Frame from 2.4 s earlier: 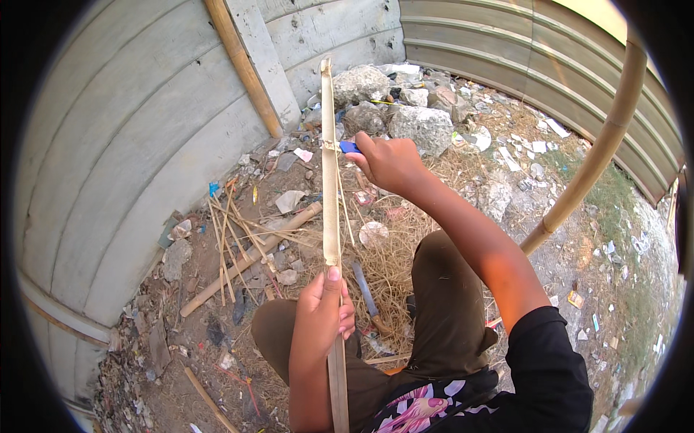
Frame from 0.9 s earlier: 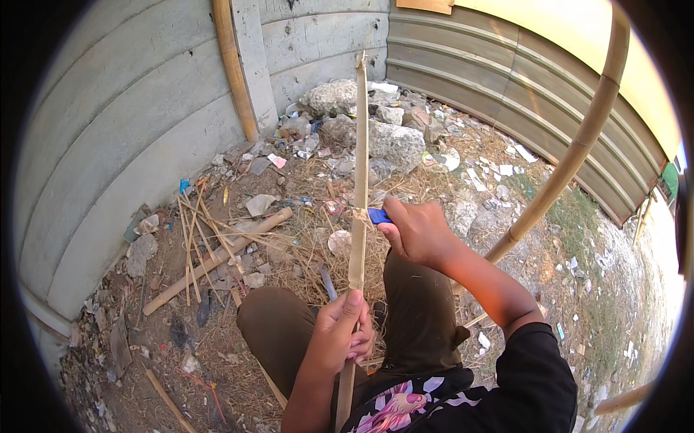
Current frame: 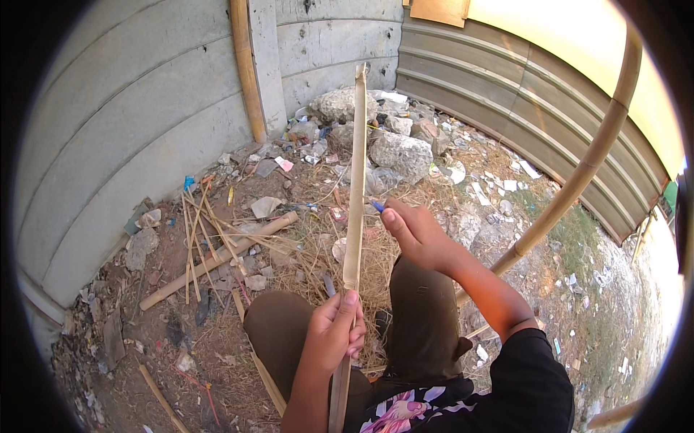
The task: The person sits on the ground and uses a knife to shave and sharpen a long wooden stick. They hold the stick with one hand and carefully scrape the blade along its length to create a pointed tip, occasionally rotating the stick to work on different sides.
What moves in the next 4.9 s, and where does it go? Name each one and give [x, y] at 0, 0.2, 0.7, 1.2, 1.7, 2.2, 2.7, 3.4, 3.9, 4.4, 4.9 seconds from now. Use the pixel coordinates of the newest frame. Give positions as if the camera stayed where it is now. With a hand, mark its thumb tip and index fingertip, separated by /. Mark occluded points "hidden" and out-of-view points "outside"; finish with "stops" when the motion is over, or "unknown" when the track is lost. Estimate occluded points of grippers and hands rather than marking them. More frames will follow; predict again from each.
long split bamboo strip: [354, 247] [351, 256] [357, 256] [368, 258] [381, 255] [367, 260] [352, 250] [451, 251] [382, 251] [384, 244] [392, 245]
blue utility knife: [380, 207] [371, 286] [377, 287] [390, 198] [407, 150] [388, 271] [377, 260] [387, 273] [394, 282] [400, 259] [429, 74]
left hand: [350, 292]/[357, 317] [348, 294]/[357, 318] [351, 297]/[363, 323] [358, 298]/[368, 325] [381, 302]/[384, 323] [371, 299]/[372, 321] [356, 297]/[361, 321] [413, 338]/[407, 355] [374, 305]/[379, 330] [370, 316]/[379, 343] [378, 316]/[386, 344]
right hand: [387, 209]/[392, 223] [367, 295]/[377, 288] [366, 299]/[387, 280] [380, 220]/[398, 215] [415, 157]/[416, 172] [384, 282]/[403, 276] [371, 272]/[396, 254] [474, 91]/[471, 115] [393, 289]/[399, 287] [392, 265]/[414, 255] [433, 81]/[441, 99]

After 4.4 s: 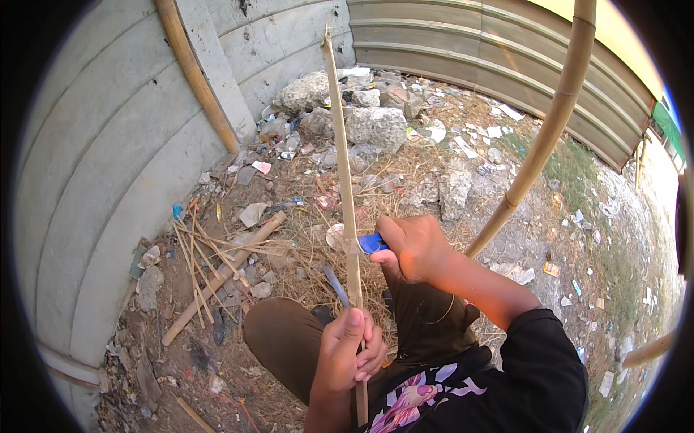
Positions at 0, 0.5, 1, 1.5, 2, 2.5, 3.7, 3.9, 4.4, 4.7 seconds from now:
long split bamboo strip: [350, 233] [360, 232] [331, 253] [336, 270] [347, 262] [332, 254] [348, 252] [358, 260] [349, 278] [340, 274]
blue utility knife: [374, 242] [364, 41] [357, 265] [371, 285] [381, 271] [356, 213] [353, 142] [359, 158] [349, 167] [347, 163]
left hand: [351, 310]/[368, 336] [360, 309]/[376, 335] [338, 296]/[352, 316] [339, 298]/[356, 317] [355, 301]/[364, 323] [336, 294]/[350, 318] [357, 294]/[365, 313] [368, 296]/[368, 316] [365, 312]/[372, 330] [352, 312]/[359, 330]
right hand: [366, 252]/[390, 235] [368, 47]/[386, 63] [354, 271]/[371, 268] [368, 298]/[384, 286] [375, 285]/[394, 258] [349, 232]/[371, 212] [344, 151]/[355, 159] [346, 156]/[353, 159] [346, 172]/[357, 173] [338, 171]/[346, 178]

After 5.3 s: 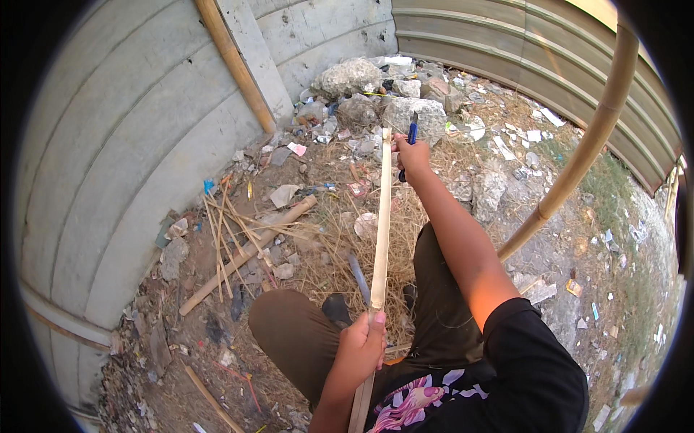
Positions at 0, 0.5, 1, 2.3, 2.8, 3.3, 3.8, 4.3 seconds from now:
long split bamboo strip: [380, 276] [368, 268] [331, 272] [333, 264] [350, 305] [344, 328] [331, 277] [329, 272]
blue utility knife: [411, 139] [396, 145] [364, 172] [344, 209] [370, 197] [360, 206] [345, 206] [339, 214]
left hand: [379, 312]/[381, 330] [378, 307]/[378, 325] [336, 295]/[343, 314] [335, 273]/[332, 280] [349, 337]/[344, 341] [349, 373]/[348, 377] [332, 294]/[344, 307] [327, 286]/[343, 300]
right hand: [395, 134]/[390, 141] [385, 138]/[386, 150] [351, 179]/[362, 189] [355, 208]/[358, 210] [375, 199]/[375, 201] [365, 227]/[374, 225] [341, 215]/[347, 215] [336, 211]/[342, 212]

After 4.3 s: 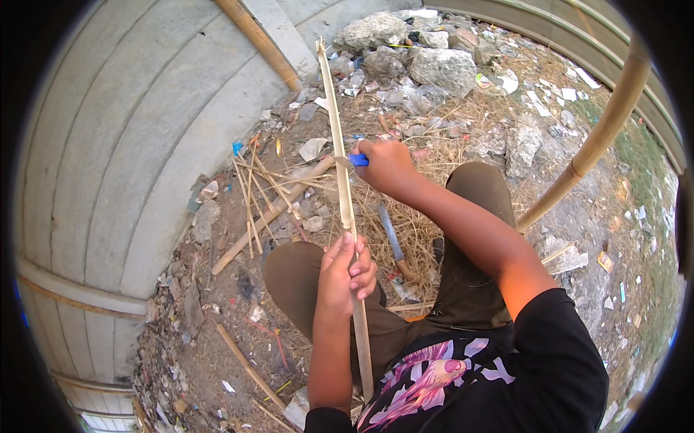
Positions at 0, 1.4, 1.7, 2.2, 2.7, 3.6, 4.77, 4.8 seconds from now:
long split bamboo strip: [347, 219] [327, 178] [323, 180] [348, 188] [306, 189] [341, 184] [400, 206] [401, 208]
blue utility knife: [360, 160] [349, 170] [342, 158] [363, 122] [331, 181] [355, 125] [417, 97] [421, 95]
left hand: [345, 233]/[360, 248] [327, 183]/[340, 201] [322, 183]/[336, 203] [349, 200]/[360, 223] [307, 193]/[322, 212] [351, 193]/[362, 217] [394, 247]/[398, 273] [395, 249]/[398, 275]
right hand: [357, 157]/[364, 158] [335, 172]/[346, 174] [329, 148]/[342, 159] [349, 123]/[358, 132] [324, 180]/[327, 174] [351, 131]/[356, 130] [404, 96]/[406, 109] [406, 94]/[408, 107]

